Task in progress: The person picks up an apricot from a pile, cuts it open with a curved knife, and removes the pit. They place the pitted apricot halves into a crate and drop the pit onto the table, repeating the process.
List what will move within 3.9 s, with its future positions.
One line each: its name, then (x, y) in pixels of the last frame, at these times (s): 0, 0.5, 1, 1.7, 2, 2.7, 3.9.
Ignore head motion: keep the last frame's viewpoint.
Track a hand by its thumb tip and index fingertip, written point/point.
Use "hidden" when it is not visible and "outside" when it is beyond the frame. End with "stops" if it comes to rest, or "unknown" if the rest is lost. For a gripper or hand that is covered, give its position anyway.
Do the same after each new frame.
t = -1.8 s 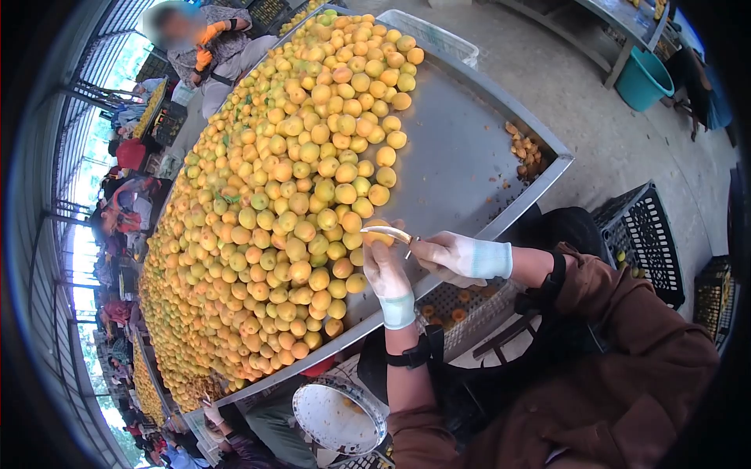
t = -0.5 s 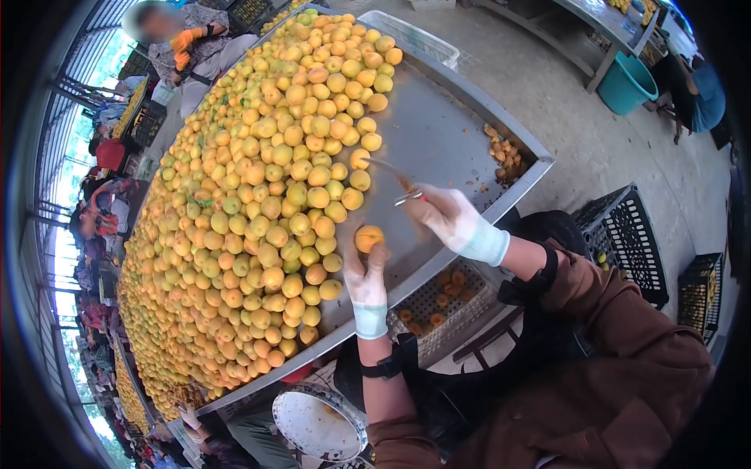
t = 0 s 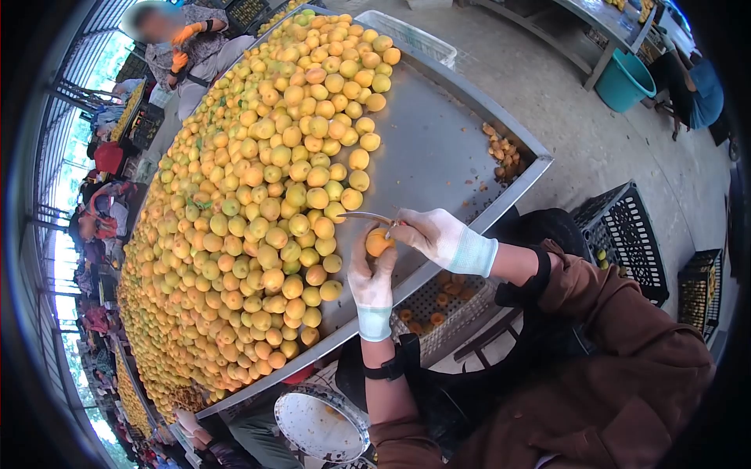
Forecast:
apricot: (379, 243) (376, 243) (370, 245) (378, 245) (373, 241) (384, 237) (394, 238)
left hand: (396, 248)/(374, 225) (394, 248)/(367, 225) (379, 251)/(356, 235) (395, 253)/(365, 234) (385, 247)/(365, 228) (394, 242)/(374, 223) (404, 245)/(386, 230)
right hand: (397, 236)/(395, 232) (394, 227)/(409, 256) (398, 222)/(405, 237) (396, 242)/(395, 236) (400, 219)/(417, 253) (397, 240)/(401, 225) (413, 230)/(412, 218)

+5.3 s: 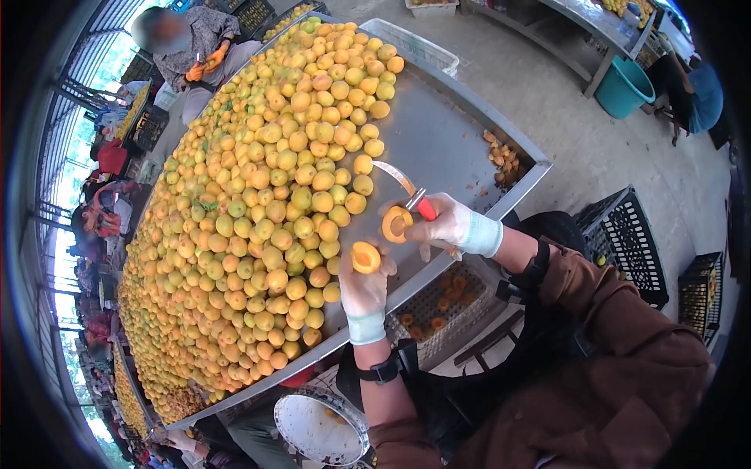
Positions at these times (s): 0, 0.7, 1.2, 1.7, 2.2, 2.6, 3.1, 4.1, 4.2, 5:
curved knife with red handle: (417, 197) (430, 197) (426, 213) (427, 213) (440, 185) (448, 166) (494, 163) (510, 168) (509, 164) (511, 156)
apricot: (397, 224) (413, 223) (414, 241) (353, 244) (376, 231) (402, 218) (389, 226) (413, 212) (414, 210) (435, 188)
apricot pit: hidden hidden hidden hidden (376, 231) (401, 217) (387, 225) (412, 212) (412, 210) (433, 188)
left hand: (339, 254)/(372, 242) (438, 314)/(439, 307) (395, 242)/(405, 233) (342, 246)/(347, 235) (361, 235)/(361, 224) (391, 221)/(384, 209) (375, 230)/(375, 214) (411, 217)/(398, 196) (410, 215)/(401, 198) (423, 176)/(431, 176)
right hand: (409, 234)/(389, 215) (420, 233)/(415, 226) (435, 265)/(422, 244) (432, 230)/(432, 216) (449, 196)/(445, 213) (447, 189)/(449, 205) (468, 170)/(463, 187) (481, 171)/(474, 176) (482, 169)/(473, 174) (488, 151)/(476, 158)

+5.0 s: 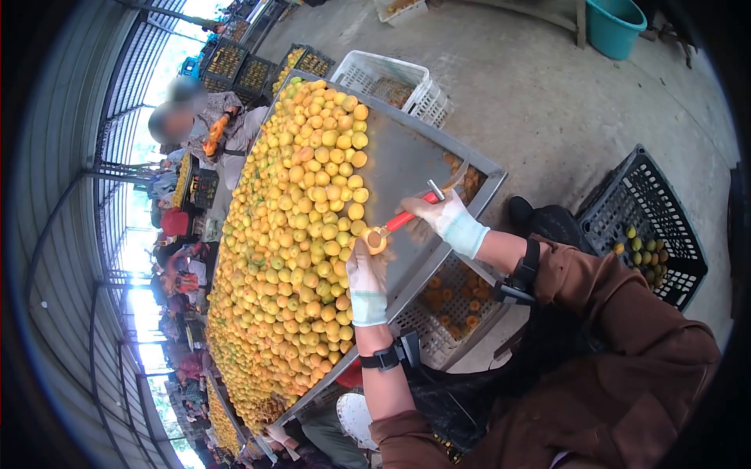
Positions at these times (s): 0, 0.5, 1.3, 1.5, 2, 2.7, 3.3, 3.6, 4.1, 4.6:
curved knife with red handle: (437, 192) (446, 185) (460, 160) (474, 127) (483, 101) (467, 106) (426, 150) (400, 181) (372, 197) (375, 203)
apricot: (373, 240) (383, 221) (413, 215) (422, 245) (423, 310) hidden hidden hidden hidden hidden
apricot pit: (374, 239) (386, 226) (424, 149) (422, 149) (422, 149) hidden hidden hidden hidden hidden
left hand: (356, 238)/(374, 229) (363, 218)/(381, 211) (395, 210)/(417, 209) (406, 239)/(419, 236) (422, 314)/(417, 303) (456, 175)/(453, 163) (402, 289)/(405, 280) (370, 333)/(370, 325) (289, 245)/(289, 244) (291, 171)/(280, 177)
right hand: (406, 200)/(404, 205) (412, 191)/(413, 201) (433, 167)/(435, 165) (440, 146)/(441, 147) (471, 115)/(467, 115) (455, 121)/(454, 119) (422, 164)/(421, 166) (396, 196)/(398, 191) (362, 214)/(370, 223) (366, 216)/(371, 220)

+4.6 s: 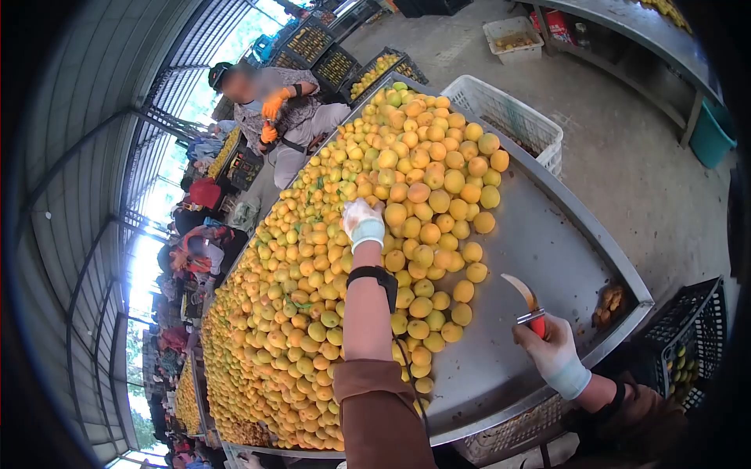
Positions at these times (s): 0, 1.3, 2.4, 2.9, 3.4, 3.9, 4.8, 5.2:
curved knife with red handle: (534, 315) (450, 390) (467, 386) (445, 399) (449, 407) (466, 402) (466, 402) (473, 386)
apricot: hidden (436, 397) (451, 396) (426, 413) (439, 411) (454, 406) (453, 399) (451, 399)
left hand: (381, 203)/(361, 206) (432, 405)/(431, 382) (465, 400)/(440, 389) (433, 423)/(416, 399) (440, 424)/(433, 396) (450, 414)/(452, 390) (459, 407)/(447, 382) (442, 413)/(447, 383)
right hand: (518, 332)/(518, 335) (454, 402)/(462, 389) (470, 393)/(478, 403) (448, 413)/(458, 412) (455, 418)/(464, 404) (468, 415)/(480, 399) (473, 401)/(483, 422) (477, 396)/(486, 410)

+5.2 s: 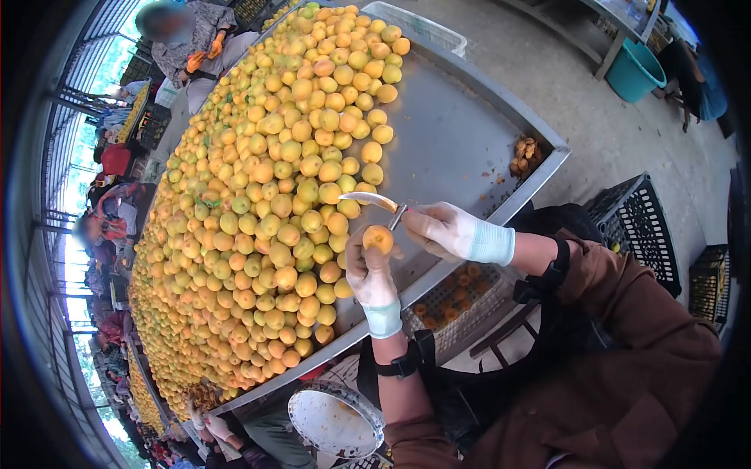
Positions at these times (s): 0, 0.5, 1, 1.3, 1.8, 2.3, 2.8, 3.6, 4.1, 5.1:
curved knife with red handle: (399, 211) (391, 230) (393, 223) (389, 227) (385, 223) (401, 199) (407, 210) (395, 242) (399, 247) (391, 243)
apricot: (378, 240) (381, 245) (378, 243) (373, 243) (369, 243) (378, 242) (346, 242) (337, 252) (349, 248) (360, 242)
left hand: (372, 251)/(370, 229) (376, 253)/(374, 234) (385, 244)/(369, 232) (384, 245)/(361, 232) (358, 254)/(360, 229) (364, 246)/(366, 230) (335, 255)/(344, 228) (325, 263)/(324, 236) (333, 259)/(341, 232) (349, 252)/(357, 228)
right hand: (405, 219)/(422, 245) (400, 243)/(411, 232) (399, 241)/(405, 234) (392, 229)/(417, 256) (391, 221)/(410, 253) (408, 215)/(405, 210) (411, 226)/(412, 217) (398, 256)/(412, 245) stops

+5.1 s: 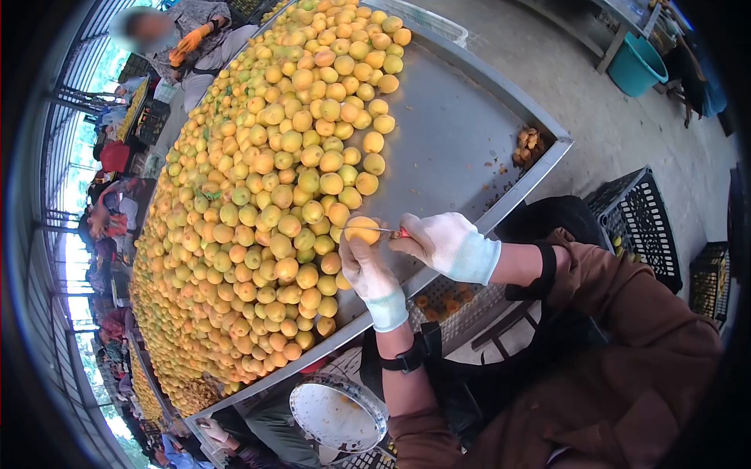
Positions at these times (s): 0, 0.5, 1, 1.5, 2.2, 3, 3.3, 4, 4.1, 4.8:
curved knife with red handle: (394, 232) (395, 234) (387, 237) (391, 245) (397, 235) (398, 239) (400, 239) (417, 202) (426, 180) (451, 154)
apricot: (363, 231) (361, 233) (361, 237) (354, 240) (374, 232) (371, 234) (369, 232) (408, 231) (419, 213) (438, 189)
apricot half: hidden hidden hidden hidden hidden hidden hidden hidden (399, 237) (379, 279)
left hand: (352, 242)/(359, 217) (357, 241)/(364, 222) (340, 247)/(356, 219) (333, 251)/(359, 228) (362, 238)/(376, 225) (363, 236)/(378, 230) (361, 235)/(375, 227) (427, 233)/(395, 215) (419, 235)/(390, 221) (358, 295)/(373, 246)
right hand: (398, 245)/(413, 234) (396, 248)/(413, 237) (387, 250)/(404, 240) (393, 257)/(411, 247) (396, 249)/(413, 237) (403, 251)/(416, 241) (407, 251)/(401, 253) (415, 222)/(416, 214) (419, 199)/(424, 210) (445, 168)/(438, 194)

